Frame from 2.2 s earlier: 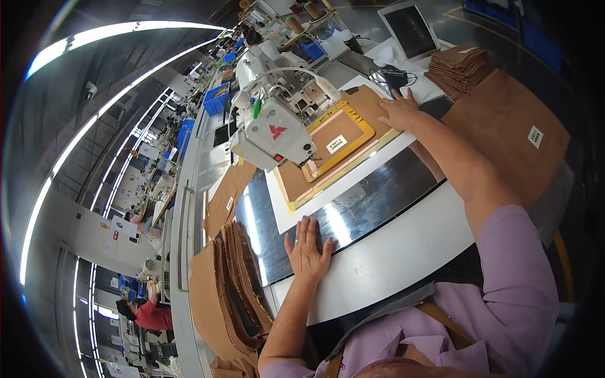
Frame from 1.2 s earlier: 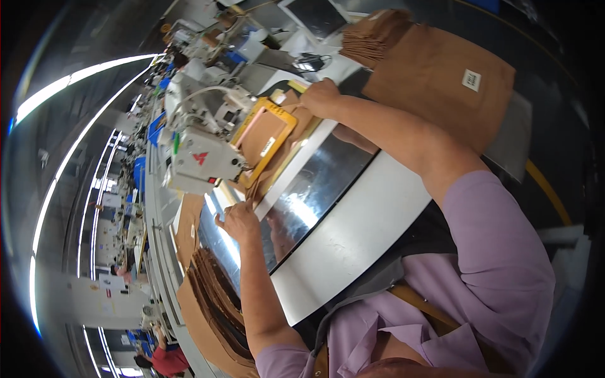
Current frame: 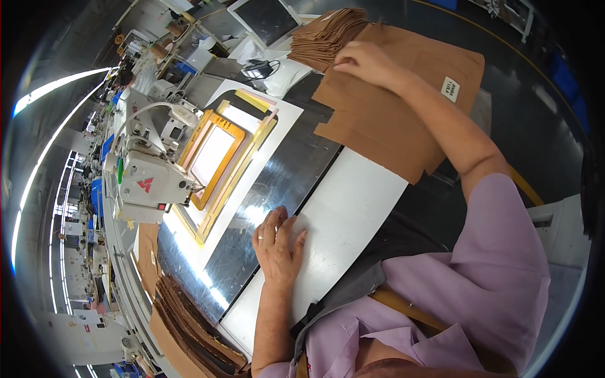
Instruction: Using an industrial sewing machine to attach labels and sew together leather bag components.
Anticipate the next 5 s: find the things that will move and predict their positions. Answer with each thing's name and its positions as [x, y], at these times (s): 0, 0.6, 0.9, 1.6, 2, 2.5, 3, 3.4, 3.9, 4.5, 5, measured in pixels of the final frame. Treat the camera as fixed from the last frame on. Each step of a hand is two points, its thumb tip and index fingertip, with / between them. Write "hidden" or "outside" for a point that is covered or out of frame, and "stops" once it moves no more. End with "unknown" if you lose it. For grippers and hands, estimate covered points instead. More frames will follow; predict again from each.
brown fabric panel with sewn labelled pocket: [397, 99] [394, 82] stops
translucent white strip: hidden hidden [285, 87] [241, 200] [231, 188] [233, 185] [234, 179] [235, 176] [239, 175] hidden hidden
plain brown fabric panel: [172, 348] [172, 348] [172, 348] [172, 348] [172, 348] [172, 348] [172, 348] [172, 348] [172, 348] [176, 377] [183, 366]
left hand: [303, 234]/[290, 218] [289, 230]/[279, 221] [288, 230]/[278, 222] [230, 202]/[232, 202] [210, 211]/[204, 206] [250, 205]/[219, 197] [249, 202]/[217, 190] [248, 199]/[217, 190] [248, 196]/[218, 189] [158, 300]/[157, 306] [170, 332]/[170, 334]
right hand: [338, 70]/[341, 64] [290, 72]/[289, 72] [291, 73]/[290, 71] [239, 191]/[241, 183] [243, 163]/[244, 155] [249, 176]/[242, 162] [254, 179]/[245, 151] [253, 177]/[248, 147] [257, 170]/[254, 143] [259, 139]/[259, 114] [262, 136]/[263, 116]

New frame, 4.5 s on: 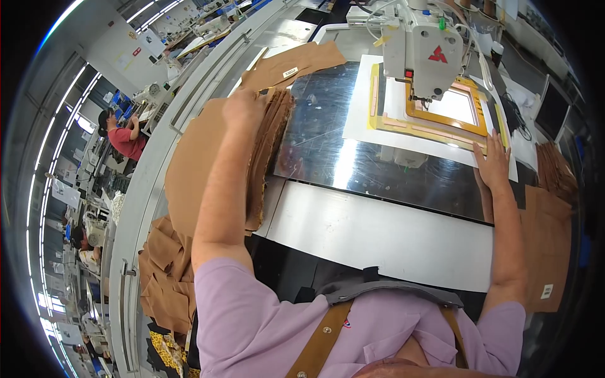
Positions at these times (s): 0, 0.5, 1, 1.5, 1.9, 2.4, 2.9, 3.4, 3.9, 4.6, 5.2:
plain brown fabric panel: [197, 165] [199, 159] [297, 119] [437, 187] [454, 187] [448, 183] [447, 143] [448, 113] [452, 110] [455, 112] [456, 114]
left hand: [266, 97]/[254, 98] [222, 124]/[218, 124] [339, 107]/[337, 105] [460, 202]/[469, 173] [404, 139]/[403, 131] [392, 114]/[385, 116] [388, 83]/[382, 78] [383, 76]/[379, 68] [395, 128]/[383, 109] [388, 138]/[381, 119] [385, 135]/[380, 118]
right hand: [476, 146]/[491, 135] [479, 147]/[489, 139] [475, 139]/[466, 147] [480, 162]/[479, 156] [490, 159]/[488, 162] [482, 145]/[486, 156] [476, 97]/[478, 103] [475, 89]/[477, 88] [491, 155]/[499, 140] [491, 160]/[497, 145] [497, 161]/[501, 149]

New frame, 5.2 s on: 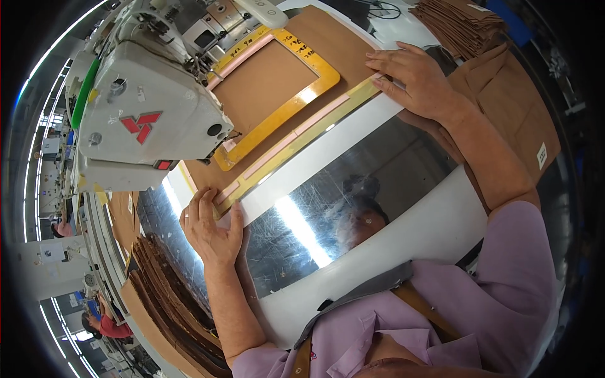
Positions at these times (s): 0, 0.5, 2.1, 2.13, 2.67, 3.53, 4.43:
left hand: [234, 204]/[213, 191] [226, 207]/[209, 186] [227, 190]/[216, 185] [227, 190]/[216, 185] [213, 191]/[211, 205] stops
right hand: [379, 84]/[372, 63] [376, 78]/[374, 62] [375, 77]/[371, 69] [374, 77]/[370, 69] [366, 76]/[366, 71] [396, 29]/[401, 18] [397, 57]/[401, 51]

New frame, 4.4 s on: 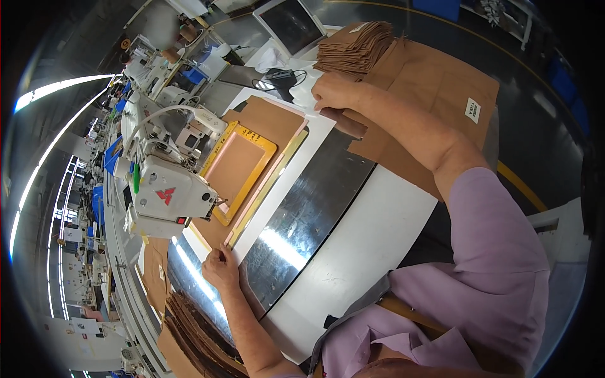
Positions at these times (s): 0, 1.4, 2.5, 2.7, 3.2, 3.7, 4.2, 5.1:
translucent white strip: hidden hidden hidden hidden hidden [328, 151] [291, 208] [337, 104]
left hand: [222, 245]/[224, 259] [222, 243]/[223, 257] [221, 244]/[222, 256] [221, 244]/[221, 255] [220, 245]/[221, 256] [250, 235]/[243, 234] [275, 216]/[268, 209] [284, 221]/[281, 221]
right hand: [320, 108]/[322, 101] [318, 105]/[318, 103] [320, 115]/[322, 109] [316, 123]/[317, 111] [325, 121]/[324, 117] [290, 129]/[297, 124] [274, 198]/[270, 189] [324, 83]/[323, 76]

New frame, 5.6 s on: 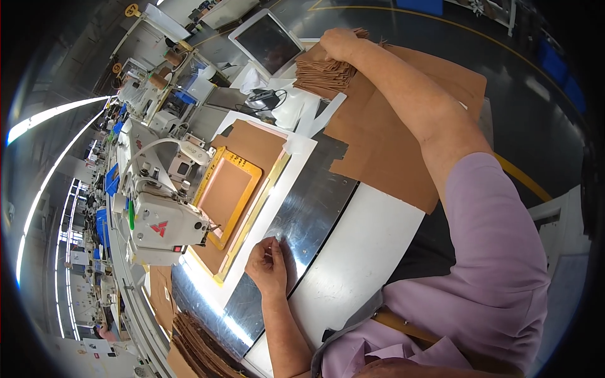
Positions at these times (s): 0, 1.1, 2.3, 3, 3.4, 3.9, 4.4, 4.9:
small brown pocket piece with white label: [333, 47] [274, 230] [273, 227] [273, 228] [259, 201] [253, 206] [251, 208] [236, 200]
left hand: [274, 241]/[272, 242] [266, 227]/[261, 214] [243, 234]/[238, 227] [238, 233]/[241, 231] [210, 244]/[210, 244] [211, 218]/[207, 216] [211, 213]/[210, 214] [203, 213]/[201, 211]
right hand: [326, 55]/[328, 47] [290, 226]/[289, 221] [252, 211]/[255, 207] [235, 227]/[236, 223] [225, 208]/[226, 205] [214, 204]/[215, 201] [215, 208]/[215, 208] [226, 170]/[225, 164]

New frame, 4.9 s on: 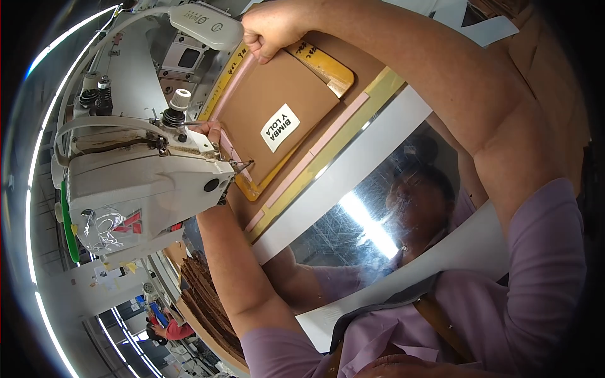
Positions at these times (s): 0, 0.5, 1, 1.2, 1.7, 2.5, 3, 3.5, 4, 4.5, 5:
small brown pocket piece with white label: [272, 113] [264, 108] [263, 108] [265, 106] [261, 115] [272, 108] [266, 108] [264, 117] [261, 126] [259, 124] [256, 123]
left hand: [217, 129]/[213, 125] [210, 126]/[207, 127] [207, 127]/[206, 130] [215, 122]/[212, 124] [226, 141]/[216, 125] [253, 170]/[243, 156] [269, 191]/[259, 174] [264, 189]/[253, 172] [269, 182]/[251, 163] [271, 189]/[255, 168] [271, 191]/[250, 171]
right hand: [256, 64]/[256, 55] [261, 47]/[260, 38] [263, 39]/[263, 32] [257, 35]/[260, 31] [250, 88]/[245, 82] [241, 132]/[229, 114] unknown

